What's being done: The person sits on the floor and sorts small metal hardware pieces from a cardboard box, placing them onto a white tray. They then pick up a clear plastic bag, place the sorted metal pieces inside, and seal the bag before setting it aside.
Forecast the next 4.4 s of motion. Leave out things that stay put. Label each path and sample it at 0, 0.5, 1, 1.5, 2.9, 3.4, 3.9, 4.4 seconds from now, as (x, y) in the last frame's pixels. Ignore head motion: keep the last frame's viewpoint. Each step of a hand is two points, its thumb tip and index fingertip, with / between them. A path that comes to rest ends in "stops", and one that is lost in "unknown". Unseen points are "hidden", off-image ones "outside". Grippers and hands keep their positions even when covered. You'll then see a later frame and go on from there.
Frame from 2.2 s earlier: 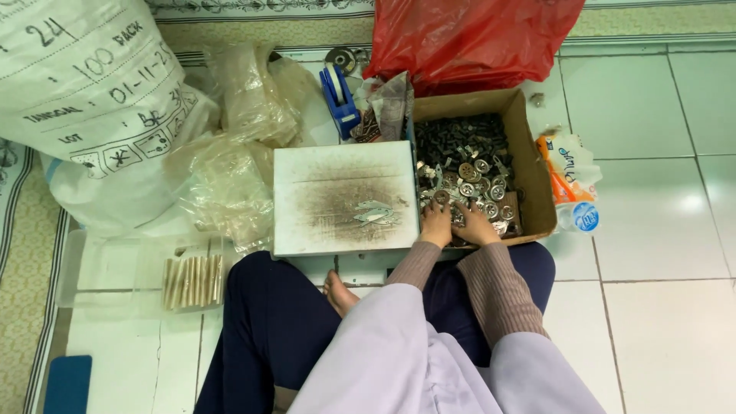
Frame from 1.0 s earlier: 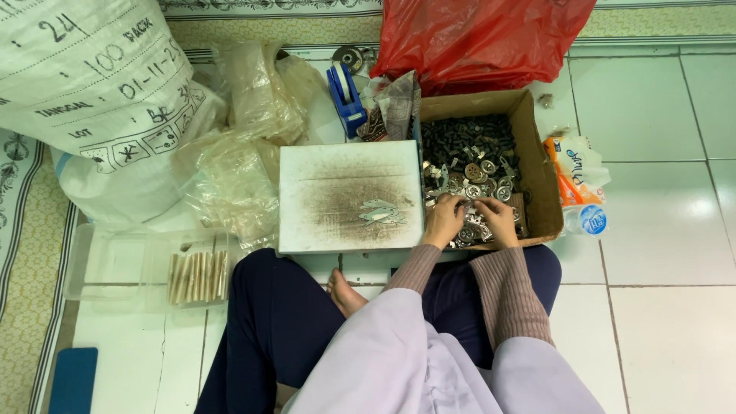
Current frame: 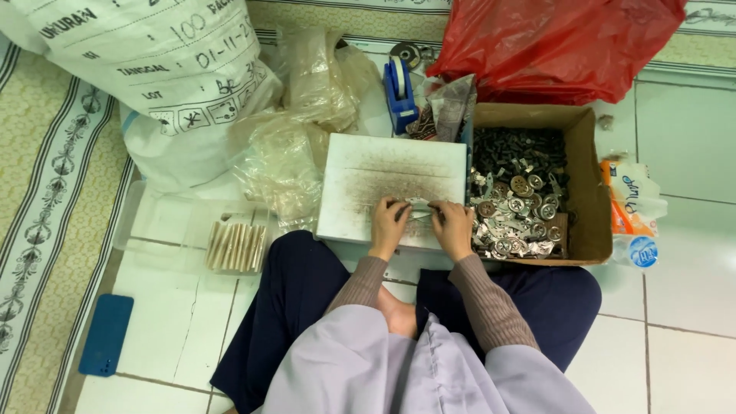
flat silver metal piece: hidden hidden hidden hidden (450, 207) (416, 207) hidden hidden
left hand: (410, 206)/(406, 205) (410, 208)/(405, 202) (501, 208)/(504, 189) (479, 232)/(484, 218) (444, 205)/(442, 201) (405, 209)/(406, 205) (420, 202)/(408, 187) (478, 239)/(483, 224)
right hand: (434, 211)/(430, 206) (434, 210)/(432, 203) (502, 198)/(511, 189) (485, 228)/(493, 213) (454, 215)/(456, 210) (425, 210)/(425, 206) (454, 200)/(464, 187) (482, 233)/(492, 216)

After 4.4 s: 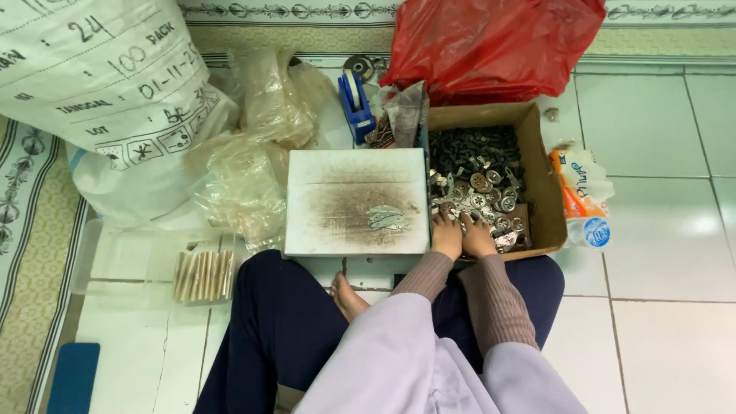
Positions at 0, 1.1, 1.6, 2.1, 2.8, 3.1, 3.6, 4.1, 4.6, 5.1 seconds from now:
flat silver metal piece: hidden (471, 213) (446, 218) (384, 212) hidden hidden hidden hidden hidden hidden
small clear plastic bag: hidden hidden hidden hidden hidden hidden hidden (244, 186) (237, 194) (243, 210)
left hand: (452, 239)/(454, 224) (467, 217)/(469, 211) (439, 220)/(444, 216) (380, 217)/(377, 207) (385, 222)/(385, 209) (363, 218)/(351, 198) (253, 222)/(239, 213) (252, 219)/(242, 216) (240, 217)/(240, 214) (242, 229)/(239, 221)
right hand: (455, 233)/(463, 214) (472, 209)/(474, 204) (448, 216)/(451, 212) (397, 217)/(392, 204) (391, 226)/(384, 206) (380, 222)/(372, 202) (271, 216)/(261, 207) (269, 218)/(269, 205) (256, 218)/(256, 205) (256, 206)/(256, 187)

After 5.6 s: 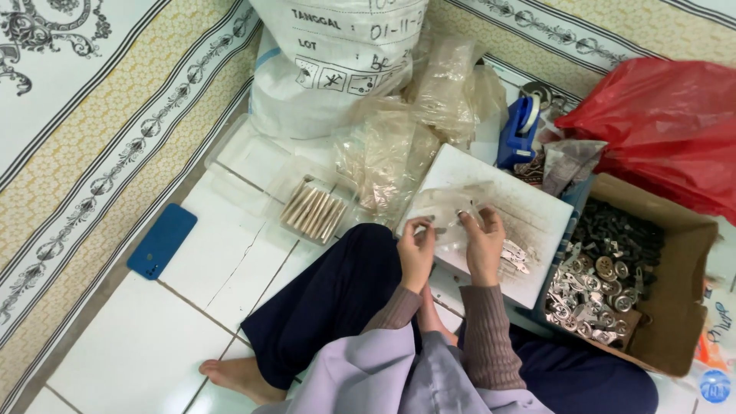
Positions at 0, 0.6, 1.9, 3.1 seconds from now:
small clear plastic bag: (452, 213) (493, 243) (515, 247) (462, 278)
left hand: (428, 225)/(427, 222) (510, 273)/(502, 258) (499, 276)/(497, 272) (432, 233)/(439, 231)
right hand: (464, 215)/(478, 206) (516, 249)/(517, 239) (507, 262)/(502, 265) (514, 304)/(486, 278)

